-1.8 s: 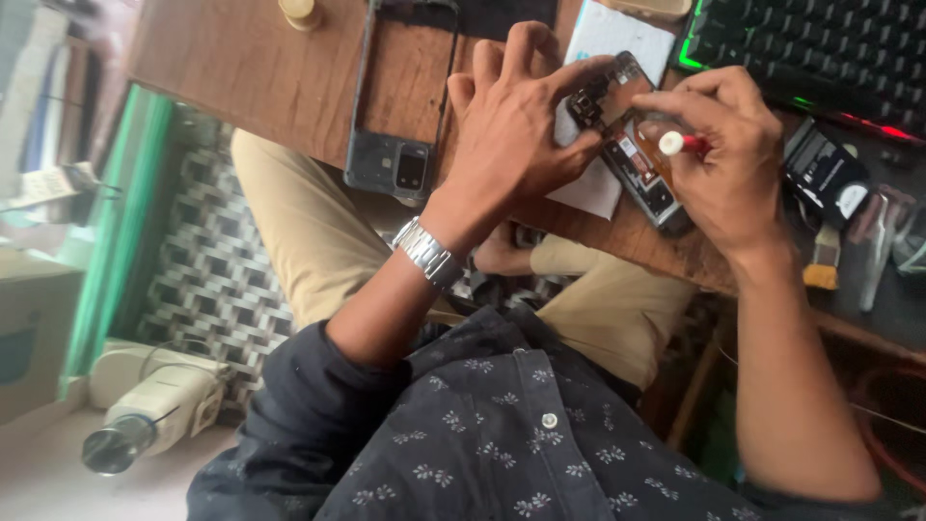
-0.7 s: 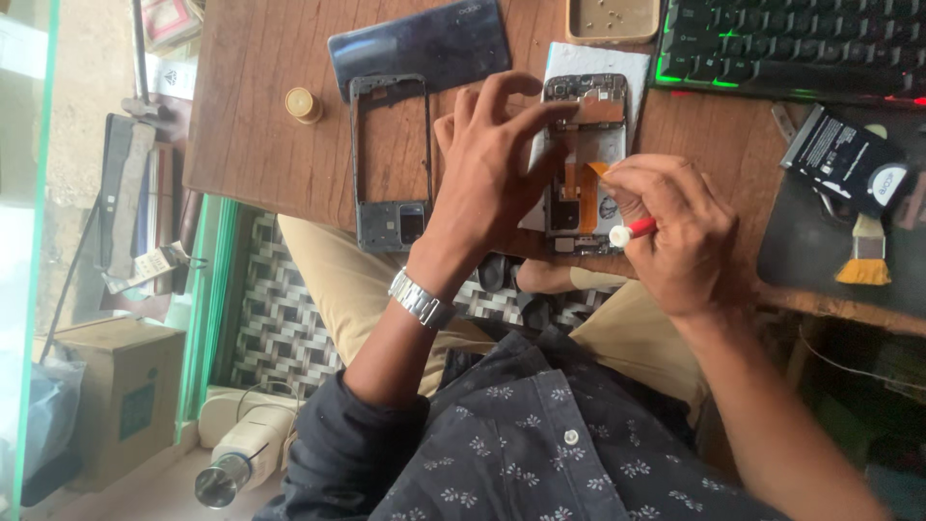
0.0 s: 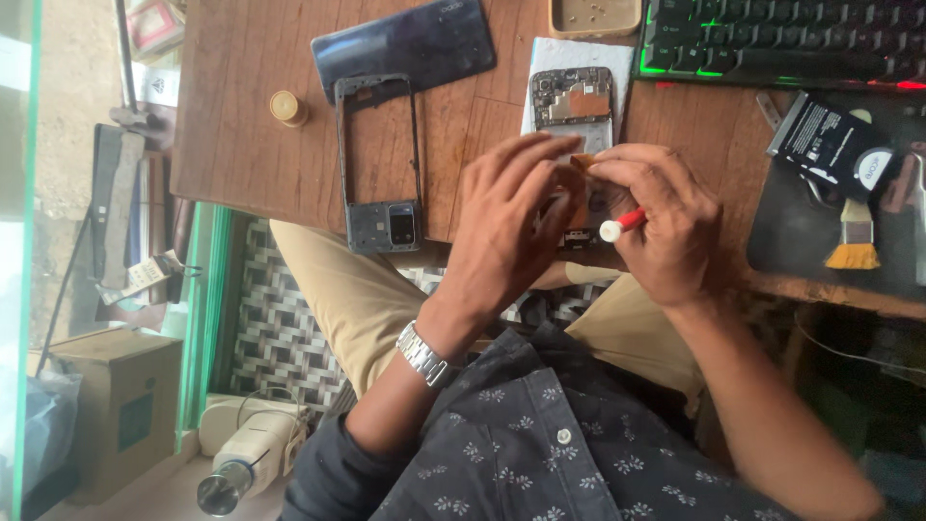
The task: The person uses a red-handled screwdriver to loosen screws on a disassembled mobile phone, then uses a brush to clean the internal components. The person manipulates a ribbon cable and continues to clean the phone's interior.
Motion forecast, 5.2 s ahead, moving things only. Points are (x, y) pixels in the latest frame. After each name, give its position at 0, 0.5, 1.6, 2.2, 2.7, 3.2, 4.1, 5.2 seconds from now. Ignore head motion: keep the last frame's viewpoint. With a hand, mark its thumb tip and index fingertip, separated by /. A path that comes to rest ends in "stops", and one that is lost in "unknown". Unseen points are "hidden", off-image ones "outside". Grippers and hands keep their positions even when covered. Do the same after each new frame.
red-handled screwdriver: (631, 221) (624, 158) (578, 173) (586, 192) (573, 190) (581, 191) (626, 166) (613, 112)
opened phone body with orange ribbon cable: (573, 158) (546, 172) (530, 171) (538, 171) (532, 174) (534, 175) (540, 173) (529, 176)
phone motherboard with copper shield: (573, 97) (541, 116) (518, 116) (529, 116) (521, 119) (524, 119) (536, 119) (521, 124)
left hand: (572, 200)/(577, 178) (555, 218)/(566, 186) (535, 218)/(543, 182) (540, 217)/(549, 181) (536, 219)/(544, 184) (536, 222)/(543, 182) (540, 220)/(551, 182) (530, 223)/(540, 185)
right hand: (613, 187)/(602, 170) (580, 151)/(592, 105) (547, 141)/(551, 110) (561, 141)/(564, 126) (553, 139)/(542, 119) (560, 142)/(555, 126) (575, 152)/(615, 122) (578, 117)/(579, 93)

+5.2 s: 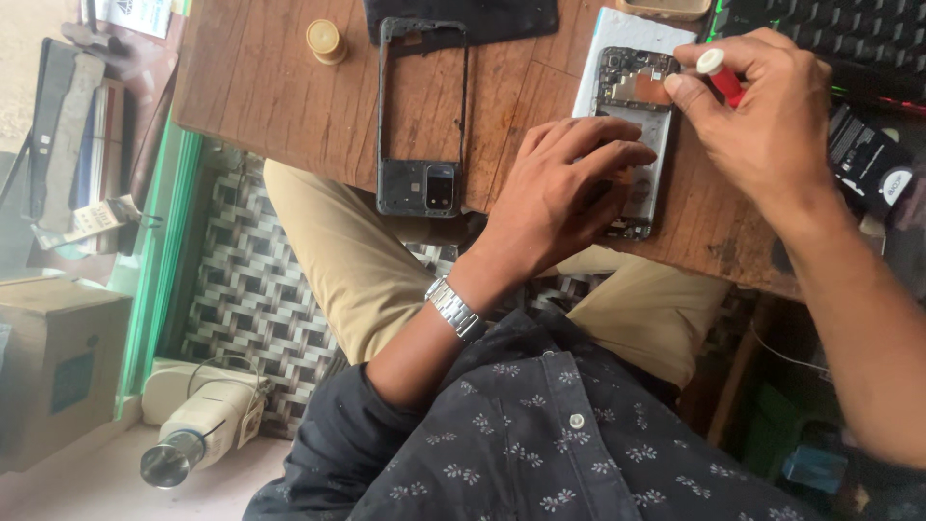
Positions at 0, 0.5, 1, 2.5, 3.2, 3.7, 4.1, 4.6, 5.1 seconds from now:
red-handled screwdriver: (726, 82) (742, 57) (713, 64) (716, 40) (761, 23) outside (732, 28) (684, 46) (712, 48)
opened phone body with orange ribbon cable: (631, 142) (623, 141) (618, 146) (618, 126) (637, 129) (654, 123) (648, 130) (632, 133) (633, 137)
phone motherboard with copper shield: (635, 80) (628, 79) (609, 83) (606, 64) (626, 63) (647, 53) (636, 62) (613, 67) (621, 68)
small black camera module: hidden hidden hidden hidden (686, 14) outside outside stops
left hand: (619, 196)/(646, 153) (613, 197)/(637, 152) (614, 202)/(642, 152) (620, 198)/(648, 137) (634, 199)/(665, 142) (655, 195)/(686, 135) (643, 198)/(676, 139) (628, 204)/(666, 139) (625, 202)/(667, 139)
right hand: (682, 85)/(689, 57) (681, 54)/(698, 62) (652, 58)/(670, 63) (666, 39)/(659, 11) (697, 22)/(697, 9) outside (667, 38)/(670, 19) (632, 52)/(628, 31) (657, 51)/(657, 27)

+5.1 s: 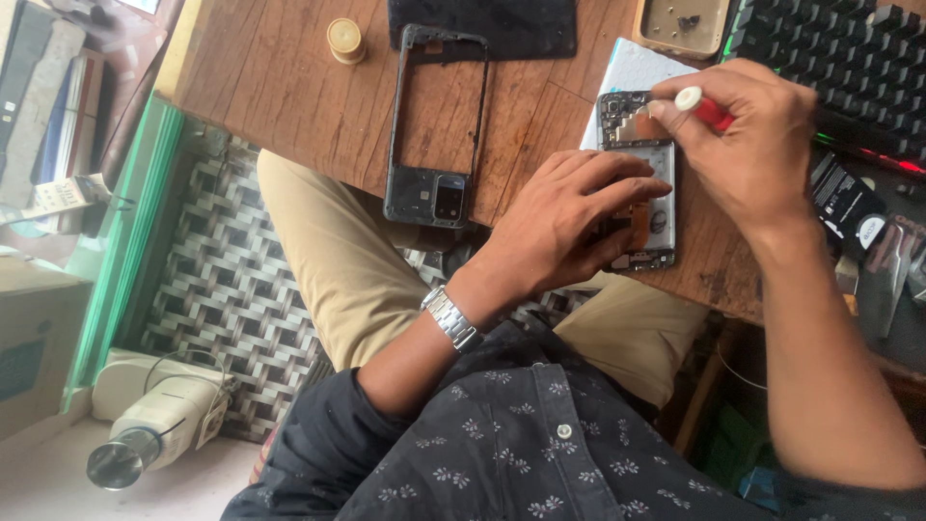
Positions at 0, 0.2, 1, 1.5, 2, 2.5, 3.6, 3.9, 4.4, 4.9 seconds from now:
red-handled screwdriver: (709, 111) (728, 109) (702, 138) (683, 168) (681, 197) (697, 187) (705, 161) (721, 143) (627, 120) (618, 125)
opened phone body with orange ribbon cable: (638, 179) (637, 180) (634, 182) (633, 180) (635, 179) (638, 178) (638, 183) (635, 182) (617, 181) (610, 183)
phone motherboard with copper shield: (632, 120) (636, 121) (630, 122) (628, 122) (635, 121) (638, 119) (639, 125) (632, 125) (597, 134) (589, 139)
left hand: (626, 235)/(667, 185) (628, 236)/(666, 190) (628, 236)/(662, 193) (629, 235)/(657, 191) (625, 234)/(648, 198) (630, 233)/(655, 196) (625, 236)/(657, 197) (626, 235)/(654, 194) (609, 227)/(641, 176) (609, 229)/(635, 176)
right hand: (662, 108)/(664, 88) (674, 104)/(683, 85) (650, 142)/(657, 115) (641, 151)/(657, 123) (653, 157)/(665, 148) (655, 148)/(676, 135) (655, 144)/(711, 112) (654, 130)/(666, 112) (602, 114)/(593, 94) (593, 112)/(592, 105)

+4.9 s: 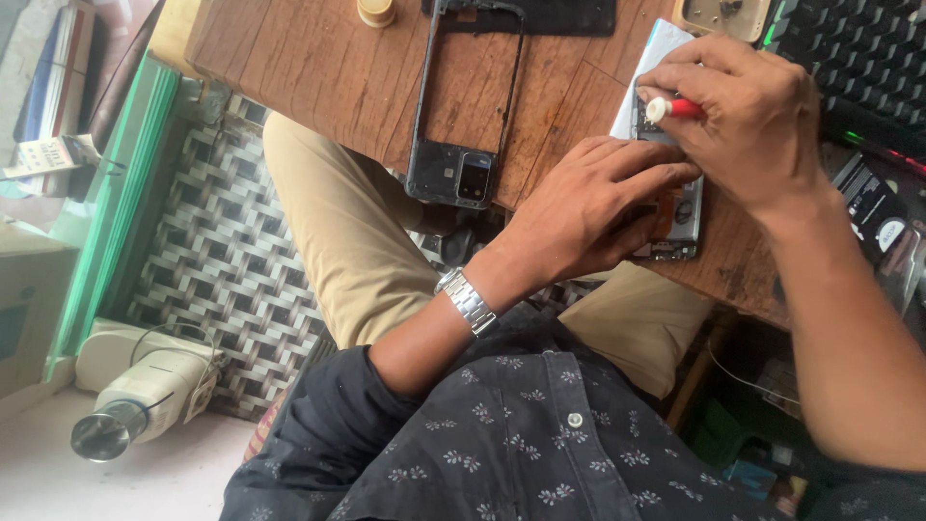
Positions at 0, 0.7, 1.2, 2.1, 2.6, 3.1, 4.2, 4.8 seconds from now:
red-handled screwdriver: (681, 109) (716, 110) (708, 106) (727, 90) (773, 43) outside (693, 135) (750, 111)
opened phone body with orange ribbon cable: (667, 171) (659, 172) (662, 174) (680, 168) (684, 171) (693, 169) (684, 174) (704, 168)
phone motherboard with copper shield: (648, 122) (650, 112) (651, 119) (669, 114) (693, 107) (700, 105) (667, 109) (695, 107)
left hand: (659, 219)/(697, 164) (655, 221)/(688, 169) (651, 228)/(689, 175) (665, 226)/(710, 172) (669, 228)/(711, 175) (676, 226)/(719, 172) (676, 230)/(712, 178) (686, 224)/(729, 174)
right hand: (654, 93)/(655, 85) (673, 90)/(671, 85) (650, 103)/(654, 88) (658, 99)/(668, 78) unknown

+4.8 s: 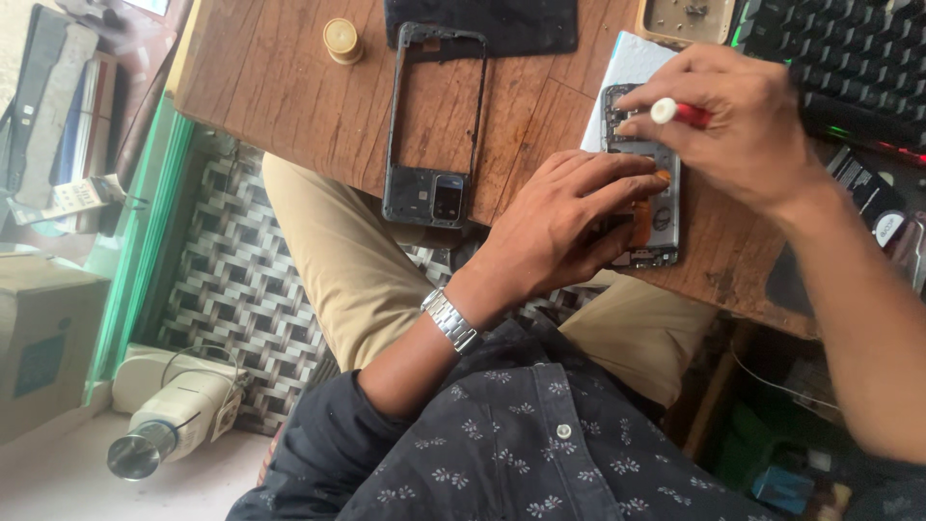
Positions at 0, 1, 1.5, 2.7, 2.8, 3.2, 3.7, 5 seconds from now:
red-handled screwdriver: (689, 114) (774, 2) hidden (775, 90) (771, 84) (767, 76) (758, 81) (733, 138)
phone motherboard with copper shield: (625, 116) (643, 114) (646, 110) (669, 115) (668, 111) (666, 108) (658, 115) (647, 121)
left hand: (631, 231)/(664, 180) (624, 233)/(659, 182) (631, 229)/(666, 178) (621, 150)/(619, 104) (627, 144)/(616, 90) (633, 147)/(623, 83) (621, 147)/(620, 86) (615, 150)/(605, 97)
right hand: (631, 124)/(633, 109) (692, 20)/(712, 21) unknown

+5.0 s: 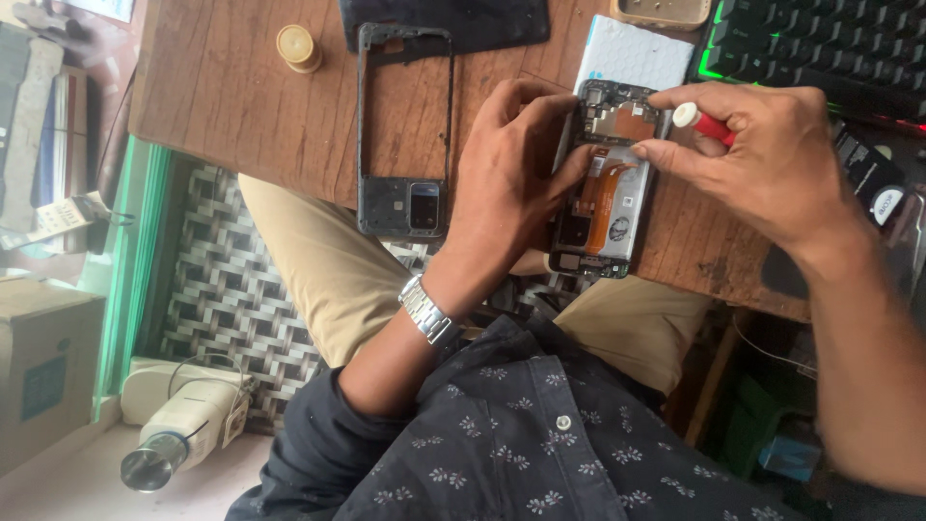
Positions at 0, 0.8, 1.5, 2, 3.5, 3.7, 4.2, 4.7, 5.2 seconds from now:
red-handled screwdriver: (709, 127) (733, 126) (732, 149) (735, 157) (681, 104) (655, 102) (653, 118) (653, 137) (680, 119)
phone motherboard with copper shield: (619, 114) (626, 112) (631, 116) (640, 117) (629, 164) (620, 163) stops
left hand: (585, 151)/(570, 97) (587, 150)/(569, 101) (585, 152)/(567, 101) (583, 155)/(565, 101) (578, 175)/(583, 157) (576, 175)/(579, 157) (574, 175)/(576, 155) stops
right hand: (647, 150)/(665, 100) (654, 140)/(680, 104) (650, 149)/(680, 114) (655, 152)/(687, 122) (625, 114)/(625, 94) (606, 122)/(606, 94) (606, 131)/(597, 106) (627, 143)/(591, 122) (658, 122)/(611, 106)

